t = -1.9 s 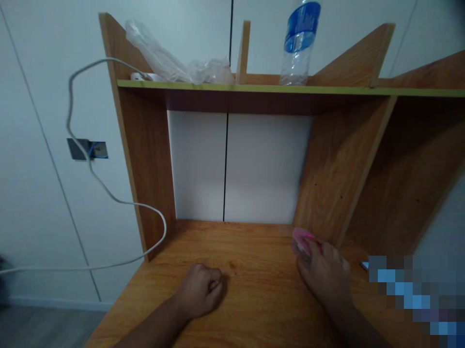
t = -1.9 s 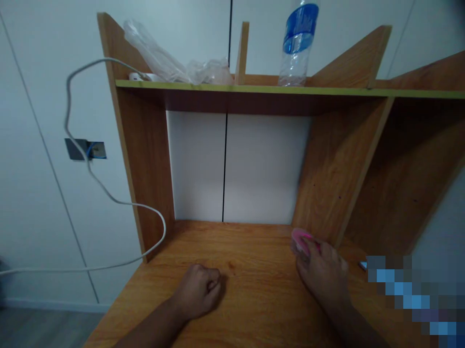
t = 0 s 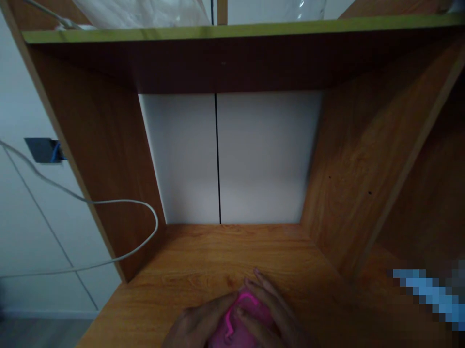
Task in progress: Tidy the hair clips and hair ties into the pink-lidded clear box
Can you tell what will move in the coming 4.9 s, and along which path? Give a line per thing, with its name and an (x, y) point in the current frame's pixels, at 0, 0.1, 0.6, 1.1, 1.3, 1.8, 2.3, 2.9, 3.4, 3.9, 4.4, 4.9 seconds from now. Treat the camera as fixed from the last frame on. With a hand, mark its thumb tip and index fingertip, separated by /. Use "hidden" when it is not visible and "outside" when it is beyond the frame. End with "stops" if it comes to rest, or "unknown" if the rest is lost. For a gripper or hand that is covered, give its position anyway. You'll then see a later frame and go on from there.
clear oval box with pink handle: (240, 324) (237, 333) (240, 346) outside outside (236, 345) (238, 346) outside (243, 318) (242, 312) stops
pink oval tray: (240, 324) (237, 331) (240, 345) outside outside (236, 341) (238, 343) outside (243, 316) (242, 310) (240, 312) (240, 315)
right hand: (247, 331)/(238, 300) (248, 347)/(235, 317) outside/(241, 334) outside/(247, 347) outside outside/(237, 334) outside/(241, 342) outside/(244, 345) unknown

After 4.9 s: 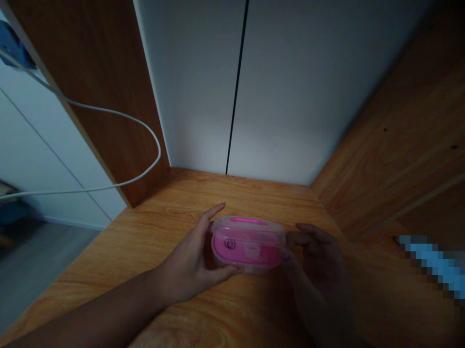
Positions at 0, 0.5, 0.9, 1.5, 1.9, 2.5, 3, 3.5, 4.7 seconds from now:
pink oval tray: (248, 247) (245, 241) (245, 239) (246, 239) (208, 218) (187, 208) (194, 211) (193, 209) (192, 200)
bunch of small hair ties: (245, 247) (247, 239) (246, 237) (247, 236) (210, 216) (189, 210) (197, 213) (199, 223) hidden
left hand: (238, 270)/(226, 206) (238, 262)/(214, 197) (236, 259)/(232, 216) (236, 260)/(234, 214) (190, 207)/(206, 201) (176, 189)/(191, 190) (184, 193)/(189, 184) (192, 196)/(190, 182) (192, 200)/(188, 183)
right hand: (283, 246)/(296, 230) (263, 254)/(268, 221) (259, 255)/(264, 223) (262, 258)/(270, 227) (255, 260)/(258, 235) (257, 255)/(252, 252) stops

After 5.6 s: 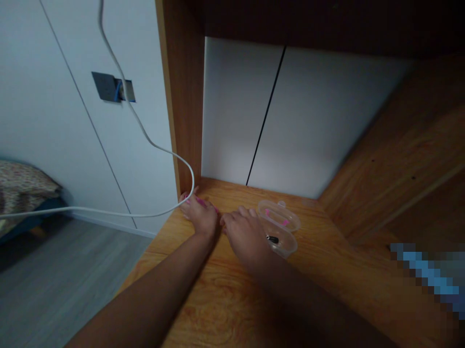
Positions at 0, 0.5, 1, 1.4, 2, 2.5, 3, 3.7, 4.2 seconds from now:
clear oval box with pink handle: (278, 238) (270, 233) (272, 236) (274, 238) (279, 245) (278, 244) (279, 245) (287, 244) (289, 246)
left hand: (204, 202)/(201, 190) (208, 203)/(211, 194) (230, 207)/(237, 203) (259, 234)/(258, 219) (264, 260)/(258, 231) (265, 259)/(262, 225) (264, 260)/(266, 224) (268, 266)/(272, 230) (270, 267)/(274, 232)
right hand: (226, 225)/(223, 228) (271, 244)/(272, 231) (282, 249)/(290, 228) (285, 246)/(288, 223) (299, 244)/(297, 224) (301, 244)/(297, 229) (302, 249)/(303, 232) (311, 252)/(311, 237) (313, 249)/(311, 241)

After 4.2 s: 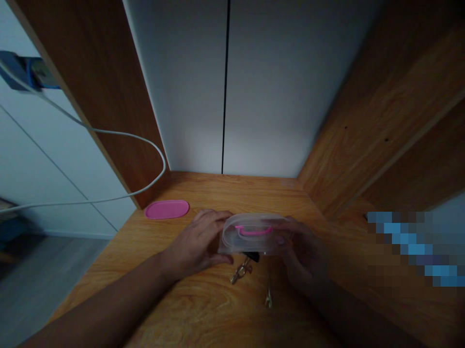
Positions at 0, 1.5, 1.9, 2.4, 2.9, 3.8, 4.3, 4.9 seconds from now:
clear oval box with pink handle: (254, 236) (239, 221) (241, 221) (241, 216) stops
black hair clip: hidden (253, 284) (253, 284) (258, 285) (262, 287) (252, 283) (247, 281) (236, 263)
silver hair clip: (269, 295) (303, 342) (303, 342) (303, 342) (283, 321) (254, 289) (257, 293) (257, 293)
bow-shaped metal hair clip: (241, 272) (233, 280) stops
left hand: (234, 263)/(236, 223) (226, 232)/(221, 207) (226, 237)/(229, 219) outside (262, 317)/(265, 320) (252, 296)/(268, 287) (249, 289)/(261, 283) (240, 267)/(254, 268)
right hand: (278, 236)/(274, 229) (259, 230)/(252, 214) (261, 228)/(254, 222) (262, 226)/(258, 211) (262, 225)/(261, 214) (267, 219)/(267, 204) (265, 261)/(265, 266) (254, 270)/(256, 271)

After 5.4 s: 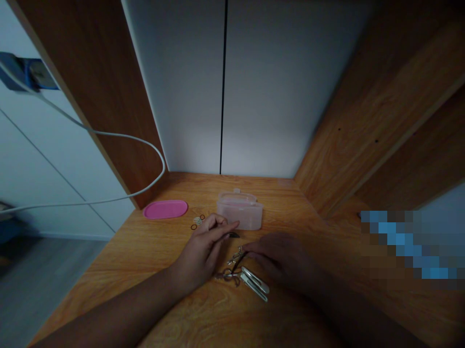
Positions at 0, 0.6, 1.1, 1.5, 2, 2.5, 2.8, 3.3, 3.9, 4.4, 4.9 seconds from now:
clear oval box with pink handle: (240, 214) (240, 214) (240, 214) (240, 214) (240, 214) (240, 214) (240, 214) (239, 214) (233, 225) (239, 217) (239, 218)
black hair clip: (242, 257) (251, 245) (249, 240) (250, 241) (248, 244) (247, 245) (250, 245) (224, 213) (227, 212) (231, 218) (236, 224)
black hair clip: (231, 235) (226, 233) (231, 235) (233, 238) (236, 238) (244, 248) (241, 246) (224, 214) (227, 213) (231, 218) (234, 224)
left hand: (224, 236)/(245, 226) (224, 234)/(232, 236) (227, 237)/(241, 234) (232, 240)/(240, 231) (233, 242)/(236, 242) (238, 259)/(251, 243) (236, 250)/(242, 247) (212, 218)/(217, 217) (218, 221)/(219, 221) (220, 223)/(226, 218) (219, 226)/(225, 222)
right hand: (252, 256)/(242, 251) (251, 247)/(249, 235) (255, 249)/(254, 247) (260, 242)/(261, 245) (255, 246)/(253, 242) (250, 248)/(249, 239) (252, 247)/(257, 250) (257, 225)/(259, 202) (254, 238)/(252, 232) (257, 228)/(258, 217) (257, 228)/(257, 218)

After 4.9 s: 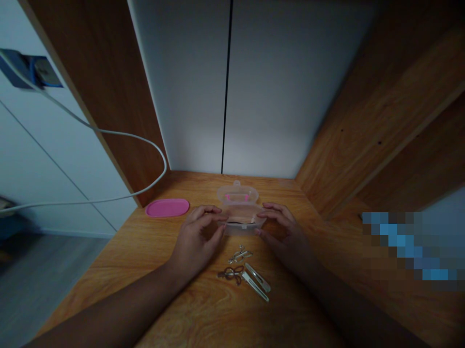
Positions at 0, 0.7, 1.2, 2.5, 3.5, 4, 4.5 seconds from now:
silver hair clip: (258, 277) (252, 271) (256, 270) (268, 235) (262, 246) (262, 246) (253, 245)
silver hair clip: (255, 286) (255, 286) (246, 280) (250, 257) (238, 247) stops
left hand: (221, 225)/(227, 221) (250, 297)/(249, 283) (248, 285)/(243, 278) (247, 264)/(245, 258) (238, 242)/(242, 222) (243, 245)/(244, 256) (250, 255)/(240, 257)
right hand: (258, 228)/(258, 218) (256, 278)/(269, 280) (267, 280)/(272, 279) (269, 233)/(264, 245) (266, 246)/(259, 240) (263, 248)/(262, 224) (252, 248)/(252, 228)

